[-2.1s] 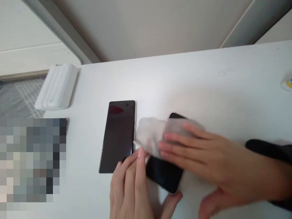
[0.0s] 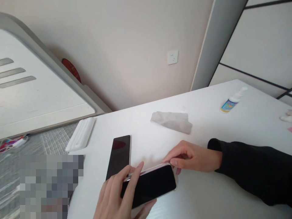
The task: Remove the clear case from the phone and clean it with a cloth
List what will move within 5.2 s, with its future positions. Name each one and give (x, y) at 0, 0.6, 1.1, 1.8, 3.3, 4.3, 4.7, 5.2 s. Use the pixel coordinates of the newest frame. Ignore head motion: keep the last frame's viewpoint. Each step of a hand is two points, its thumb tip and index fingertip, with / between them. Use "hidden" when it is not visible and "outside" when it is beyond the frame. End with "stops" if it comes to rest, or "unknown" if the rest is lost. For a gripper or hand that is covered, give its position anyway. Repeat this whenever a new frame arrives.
smartphone with pink frame: (150, 186) (152, 190) (151, 192) (143, 178) (144, 187) (144, 182) (111, 168) (145, 147)
clear phone case: (150, 184) (152, 188) (151, 189) (145, 175) (162, 168) (163, 161) (166, 183) (189, 194)
left hand: (147, 191)/(140, 165) (151, 196)/(144, 170) (149, 201)/(141, 170) (143, 183)/(136, 160) (145, 192)/(138, 161) (144, 186)/(137, 163) (123, 185)/(108, 151) (152, 148)/(137, 136)
right hand: (170, 165)/(161, 172) (175, 177)/(166, 175) (170, 168)/(162, 173) (170, 178)/(152, 164) (176, 181)/(149, 169) (171, 176)/(151, 159) (173, 154)/(159, 151) (173, 158)/(169, 158)

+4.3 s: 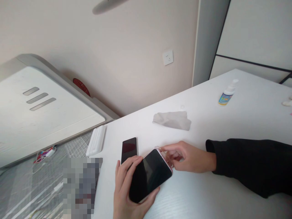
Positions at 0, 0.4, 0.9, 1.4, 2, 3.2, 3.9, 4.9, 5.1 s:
smartphone with pink frame: (150, 176) (121, 165) (149, 146) (149, 145) (148, 151) stops
clear phone case: (165, 158) (169, 176) (191, 184) (185, 172) (183, 168) (174, 190) (172, 195) (172, 189) (172, 194)
grey cleaning cloth: (172, 120) (172, 120) (172, 120) (172, 120) (167, 120) (169, 194) (170, 179) (168, 204) (170, 199)
left hand: (151, 179)/(142, 160) (130, 177)/(117, 152) (155, 147)/(142, 138) (156, 148)/(139, 138) (193, 197)/(195, 180) outside/(148, 181) (178, 217)/(149, 180) stops
right hand: (172, 169)/(154, 157) (174, 151)/(161, 149) (175, 154)/(171, 155) (170, 142)/(174, 144) (173, 126)/(168, 125) outside/(165, 193) outside/(163, 186) outside/(166, 204) outside/(165, 191)

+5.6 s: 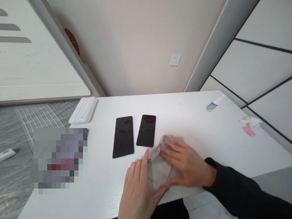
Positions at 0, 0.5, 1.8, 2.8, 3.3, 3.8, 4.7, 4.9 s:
clear phone case: (162, 165) (162, 165) (163, 167) (166, 161) (166, 161) (167, 164) (163, 167) (167, 159)
grey cleaning cloth: (165, 153) (168, 144) (165, 159) (160, 173) (163, 167) (163, 164) (163, 151) (158, 171)
left hand: (164, 181)/(148, 151) (165, 181)/(149, 151) (163, 185)/(148, 151) (165, 186)/(150, 152) (169, 189)/(148, 151) (165, 187)/(149, 151) (164, 186)/(148, 150) (163, 185)/(148, 150)
right hand: (166, 189)/(159, 158) (168, 178)/(160, 155) (171, 197)/(160, 166) (176, 205)/(162, 172) (178, 199)/(165, 170) (175, 186)/(165, 166) (167, 191)/(162, 162) (171, 203)/(163, 170)

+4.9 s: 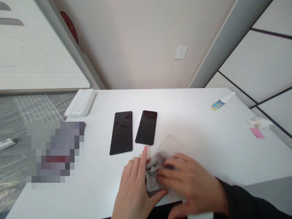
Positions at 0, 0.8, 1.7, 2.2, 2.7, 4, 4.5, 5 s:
clear phone case: (166, 158) (161, 168) (166, 160) (168, 164) (165, 163) (165, 164) (165, 168) (166, 168)
grey cleaning cloth: (156, 171) (167, 150) (157, 171) (204, 144) (178, 152) (153, 191) (177, 152) (158, 180)
left hand: (161, 184)/(147, 149) (164, 190)/(147, 148) (162, 186)/(146, 149) (157, 188)/(157, 170) (164, 183)/(153, 157) (157, 188)/(147, 155) (160, 195)/(149, 154) (167, 200)/(145, 157)
right hand: (169, 208)/(161, 171) (173, 153)/(165, 153) (167, 167)/(165, 169) (208, 149)/(205, 153) (184, 154)/(175, 147) (162, 189)/(157, 188) (179, 163)/(169, 153) (170, 190)/(153, 179)

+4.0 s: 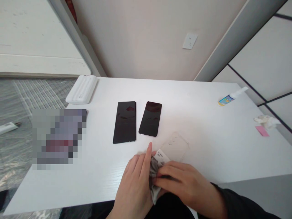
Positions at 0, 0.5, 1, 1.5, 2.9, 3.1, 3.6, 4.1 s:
clear phone case: (168, 156) (168, 159) (170, 159) (165, 162) (167, 159) (170, 156) (165, 158) (158, 160)
grey cleaning cloth: (156, 180) (181, 145) (160, 170) (173, 145) (200, 152) (204, 152) (176, 145) (164, 149)
left hand: (159, 177)/(152, 145) (161, 184)/(153, 145) (168, 189)/(150, 147) (157, 183)/(147, 148) (152, 173)/(148, 153) (157, 173)/(165, 161) (156, 172)/(167, 160) (153, 171)/(163, 167)
right hand: (165, 178)/(160, 178) (183, 155)/(173, 146) (173, 180)/(155, 169) (162, 189)/(161, 150) (206, 161)/(203, 149) (205, 158)/(203, 145) (184, 155)/(165, 146) (178, 163)/(158, 148)

